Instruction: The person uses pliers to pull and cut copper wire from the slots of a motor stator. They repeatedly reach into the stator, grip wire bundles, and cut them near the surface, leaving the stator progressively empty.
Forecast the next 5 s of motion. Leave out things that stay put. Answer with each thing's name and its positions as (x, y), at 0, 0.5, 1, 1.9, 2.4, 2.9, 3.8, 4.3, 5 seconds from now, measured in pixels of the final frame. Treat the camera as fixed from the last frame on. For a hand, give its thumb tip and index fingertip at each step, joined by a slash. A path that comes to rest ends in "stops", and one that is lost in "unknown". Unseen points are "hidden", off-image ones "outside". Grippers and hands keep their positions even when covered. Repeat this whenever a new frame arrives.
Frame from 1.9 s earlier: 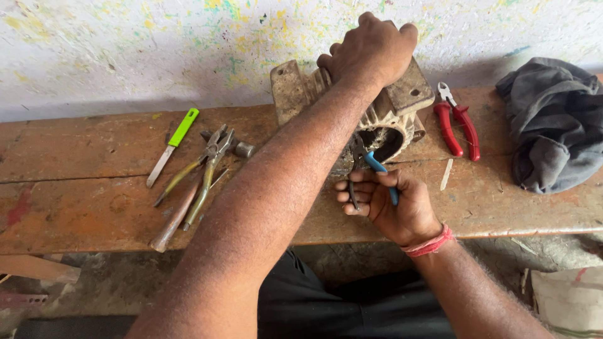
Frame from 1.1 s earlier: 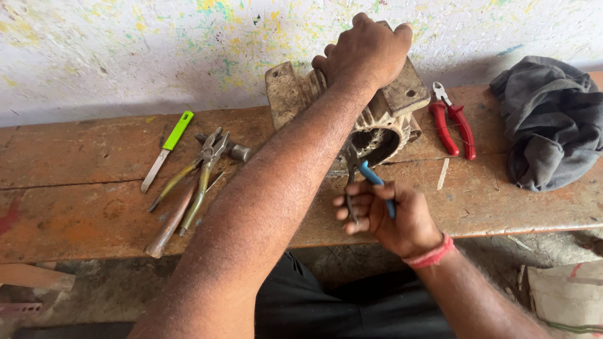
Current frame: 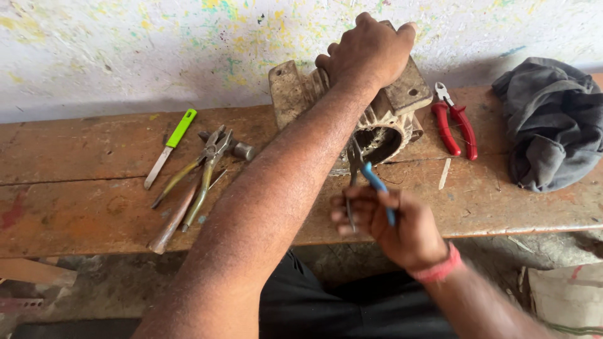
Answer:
blue-handled long-nose pliers: (360, 173) (357, 156) (349, 157) (356, 154) (356, 153) (353, 151) (355, 151) (354, 152) (358, 156)
left hand: (411, 30)/(360, 23) (411, 29)/(374, 27) (405, 32)/(355, 22) (404, 29)/(356, 19) (403, 27)/(355, 19) (403, 27)/(358, 23) (403, 29)/(356, 18) stops
right hand: (384, 191)/(349, 194) (351, 181)/(346, 178) (345, 188)/(362, 174) (358, 160)/(352, 169) (361, 177)/(377, 169) (352, 172)/(350, 177) (362, 177)/(373, 181) (355, 174)/(369, 173) (352, 171)/(346, 178)

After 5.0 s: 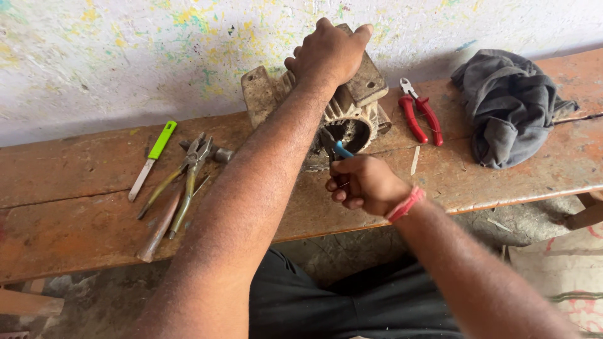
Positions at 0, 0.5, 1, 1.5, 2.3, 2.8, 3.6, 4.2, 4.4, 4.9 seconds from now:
blue-handled long-nose pliers: (337, 153) (330, 157) (339, 172) (336, 159) (336, 160) (341, 165) (336, 167) (341, 167) (341, 169) (341, 162)
right hand: (332, 169)/(328, 176) (330, 181)/(345, 175) (350, 190)/(326, 200) (337, 174)/(333, 179) (338, 189)/(352, 194) (349, 182)/(330, 191) (342, 201)/(352, 199) (367, 162)/(347, 195) (356, 174)/(341, 193) (339, 188)/(344, 198)

